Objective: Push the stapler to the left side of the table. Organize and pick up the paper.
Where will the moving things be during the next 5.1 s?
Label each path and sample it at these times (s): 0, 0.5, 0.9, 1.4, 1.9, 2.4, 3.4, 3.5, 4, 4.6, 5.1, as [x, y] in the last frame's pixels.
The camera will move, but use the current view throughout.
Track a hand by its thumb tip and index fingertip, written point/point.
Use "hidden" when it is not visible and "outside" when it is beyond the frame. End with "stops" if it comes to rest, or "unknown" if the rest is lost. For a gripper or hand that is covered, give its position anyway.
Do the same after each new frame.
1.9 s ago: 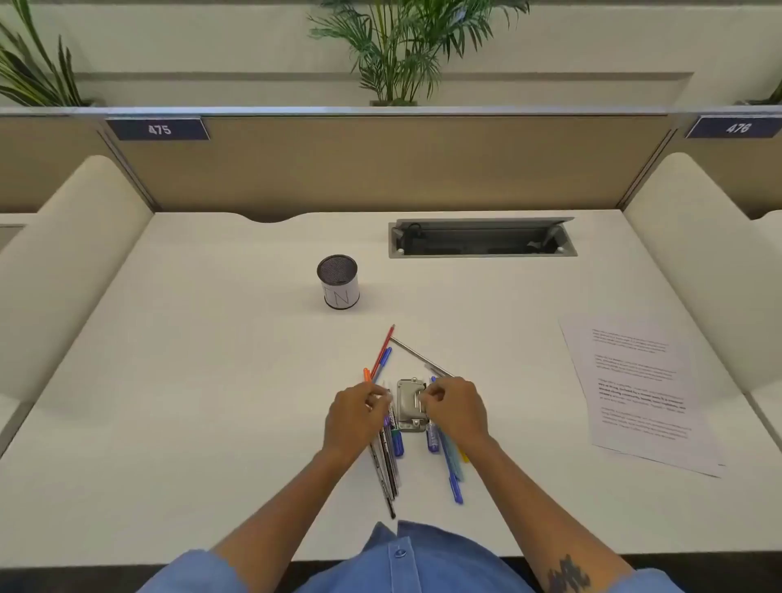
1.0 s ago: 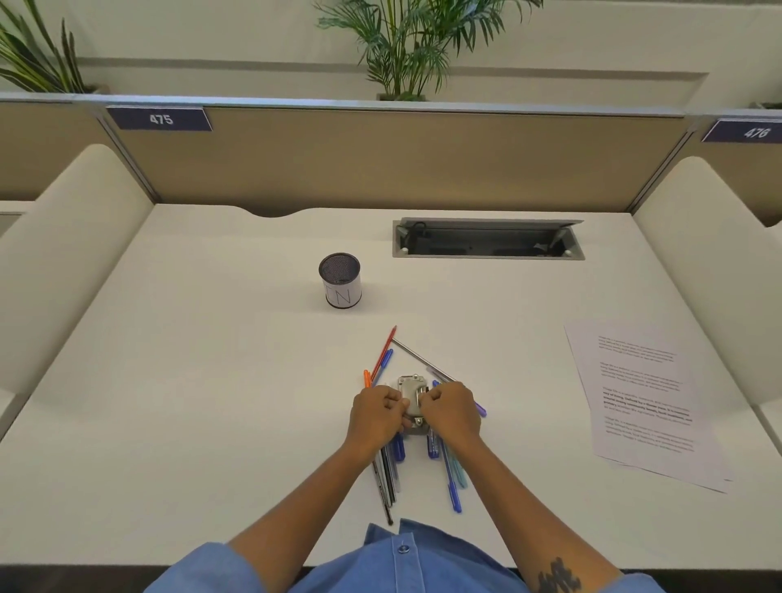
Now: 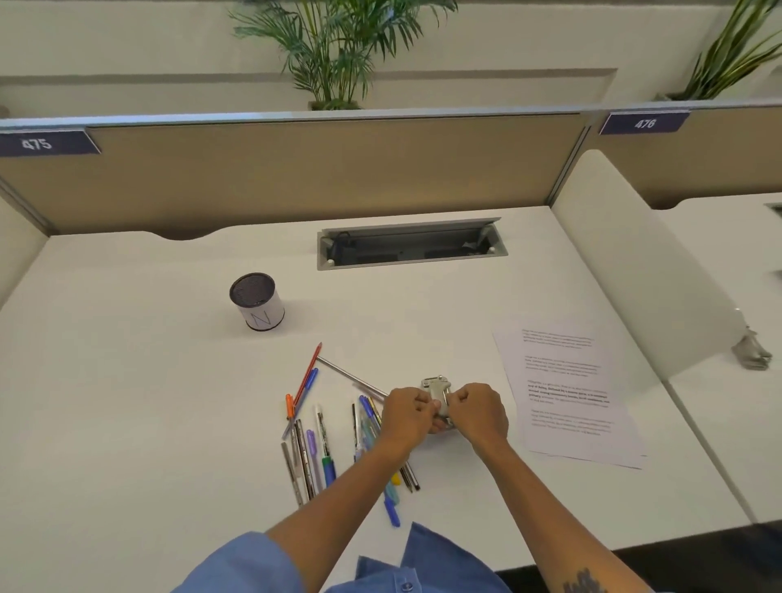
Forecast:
bunch of pens and pencils: [342, 443] [342, 443] [346, 444] [327, 454] [202, 476] [21, 514] [11, 498] [11, 495] outside stops
left hand: [435, 404]/[438, 409] [432, 398]/[439, 405] [336, 427]/[320, 384] [313, 436]/[299, 395] [169, 456]/[158, 415] outside outside outside [132, 431]/[102, 393] [370, 373]/[358, 332] [495, 361]/[484, 324]
right hand: [457, 400]/[458, 414] [461, 387]/[463, 398] [347, 447]/[362, 382] [320, 435]/[330, 388] [181, 455]/[199, 408] outside/[8, 436] outside outside/[8, 414] [177, 408]/[192, 364] [418, 365]/[437, 334] [537, 370]/[562, 348]

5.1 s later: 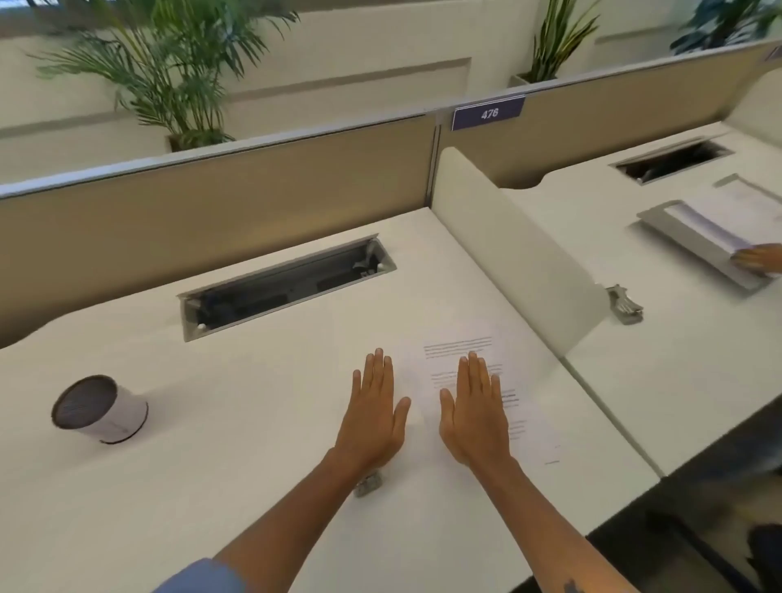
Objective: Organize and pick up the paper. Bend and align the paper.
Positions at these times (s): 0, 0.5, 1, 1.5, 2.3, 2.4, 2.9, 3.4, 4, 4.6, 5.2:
stack of printed paper sheets: [477, 397] [480, 400] [480, 402] [464, 394] [267, 429] [250, 437] [183, 436] [191, 457] [126, 464] [179, 458] [204, 492]
left hand: [403, 396]/[386, 357] [436, 388]/[408, 344] [446, 384]/[398, 343] [425, 381]/[415, 358] [189, 441]/[182, 413] [174, 452]/[169, 422] [101, 481]/[87, 466] [100, 520]/[80, 508] [46, 541]/[51, 518] [2, 569]/[1, 533] [83, 583]/[85, 575]
right hand: [448, 392]/[468, 361] [480, 403]/[505, 377] [478, 402]/[504, 376] [473, 375]/[514, 351] [276, 403]/[286, 395] [255, 412]/[267, 400] [189, 441]/[194, 426] [185, 488]/[198, 469] [202, 497]/[213, 476] [222, 471]/[229, 452] [249, 503]/[256, 499]

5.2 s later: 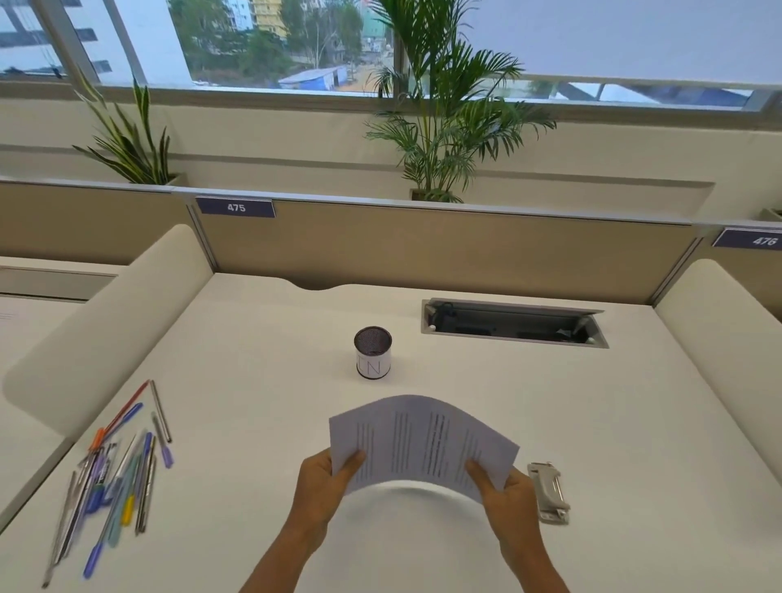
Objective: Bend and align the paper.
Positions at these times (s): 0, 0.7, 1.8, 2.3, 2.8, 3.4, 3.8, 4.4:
stack of printed paper sheets: [419, 443] [403, 441] [424, 435] [428, 438] [392, 413] [429, 424] [424, 445] [416, 456]
left hand: [360, 452]/[361, 448] [345, 462]/[343, 453] [389, 434]/[393, 430] [386, 441]/[391, 438] [383, 445]/[373, 424] [368, 431]/[362, 415] [360, 460]/[362, 458] [351, 460]/[354, 450]
right hand: [468, 464]/[473, 465] [490, 452]/[480, 446] [458, 442]/[455, 434] [459, 460]/[459, 447] [449, 453]/[454, 438] [490, 449]/[495, 438] [474, 471]/[479, 464] [485, 449]/[481, 442]

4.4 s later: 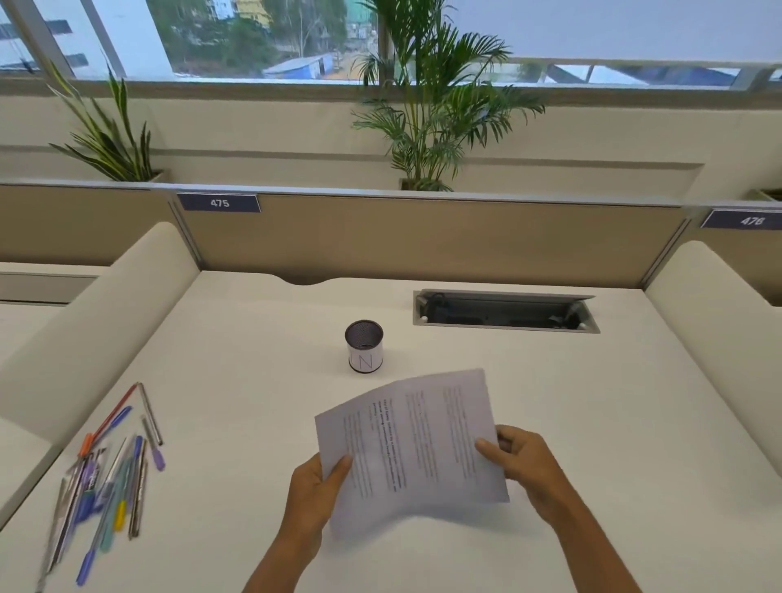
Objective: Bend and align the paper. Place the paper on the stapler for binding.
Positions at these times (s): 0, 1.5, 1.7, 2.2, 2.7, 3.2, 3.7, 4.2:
metal hole punch (stapler): [546, 478] [546, 478] [546, 478] [559, 485] [527, 489] [424, 495] [368, 496] [367, 496]
stack of printed paper sheets: [409, 449] [583, 433] [617, 456] [646, 497] [607, 495] [507, 496] [443, 503] [438, 500]
left hand: [345, 455]/[347, 446] [486, 438]/[493, 433] [504, 427]/[508, 422] [547, 431]/[518, 412] [513, 438]/[493, 411] [418, 443]/[398, 418] [368, 441]/[350, 423] [369, 437]/[351, 421]
right hand: [478, 439]/[474, 433] [627, 456]/[629, 442] [664, 474]/[663, 462] [695, 508]/[693, 499] [651, 501]/[652, 492] [543, 501]/[538, 489] [478, 504]/[474, 493] [471, 500]/[468, 490]

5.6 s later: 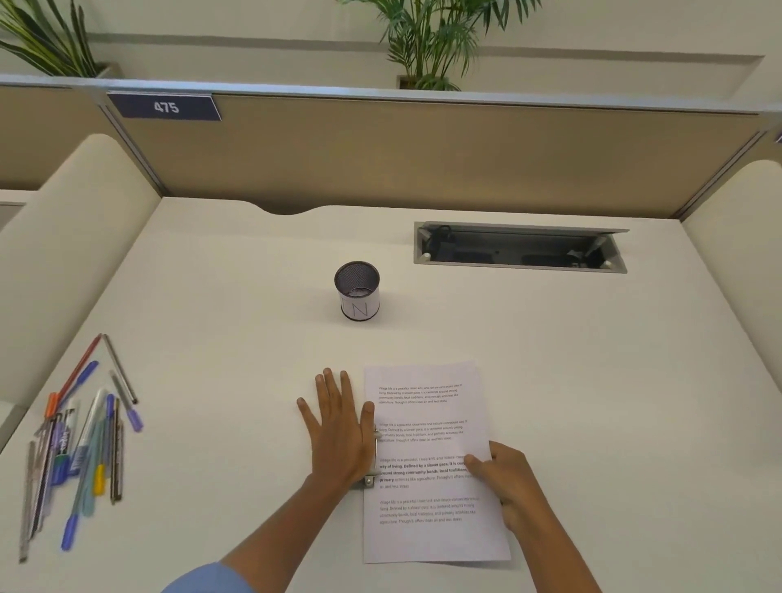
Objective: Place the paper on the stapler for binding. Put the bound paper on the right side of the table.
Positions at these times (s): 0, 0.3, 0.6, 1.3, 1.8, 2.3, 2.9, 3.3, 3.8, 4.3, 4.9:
stack of printed paper sheets: [431, 462] [431, 458] [432, 459] [438, 461] [439, 461] [436, 455] [446, 450] [474, 433] [578, 363] [567, 406] [514, 366]
left hand: [364, 404]/[340, 374] [360, 405]/[340, 374] [359, 406]/[341, 376] [363, 399]/[342, 373] [371, 399]/[346, 375] [372, 398]/[349, 372] [378, 403]/[351, 372] [398, 392]/[362, 354] [508, 367]/[511, 362] [505, 404]/[514, 406] [499, 403]/[489, 375]
right hand: [466, 461]/[463, 453] [463, 461]/[461, 451] [465, 463]/[463, 453] [470, 461]/[471, 452] [476, 460]/[472, 447] [475, 448]/[471, 437] [485, 443]/[478, 433] [511, 433]/[507, 421] [611, 403]/[614, 386] [591, 433]/[590, 425] [579, 447]/[572, 427]

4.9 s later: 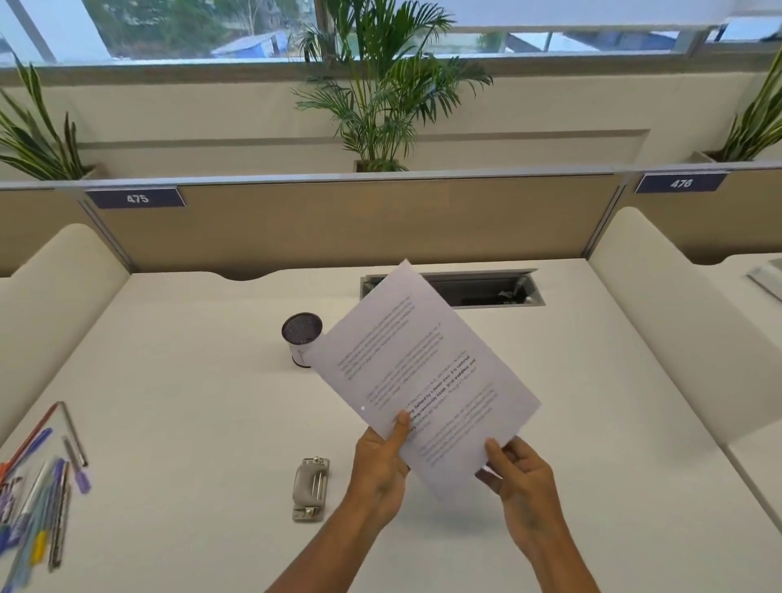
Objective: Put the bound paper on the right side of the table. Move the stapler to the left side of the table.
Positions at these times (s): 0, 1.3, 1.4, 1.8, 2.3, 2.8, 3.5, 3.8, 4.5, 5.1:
stack of printed paper sheets: [422, 381] [431, 421] [438, 411] [504, 420] [584, 436] [599, 438] stops
left hand: [411, 415]/[405, 393] [378, 442]/[375, 455] [377, 437]/[374, 450] [420, 375]/[413, 371] [533, 419]/[526, 404] [556, 439]/[546, 412] [518, 447]/[508, 425] [483, 434]/[466, 401] [299, 457]/[276, 413] [275, 487]/[266, 459]
right hand: [485, 448]/[482, 434] [489, 448]/[485, 450] [498, 450]/[498, 456] [545, 462]/[551, 458] [603, 475]/[619, 468] [621, 473]/[636, 469] [620, 530]/[635, 532] [561, 506]/[575, 497] [377, 452]/[398, 411] [324, 477]/[330, 467]

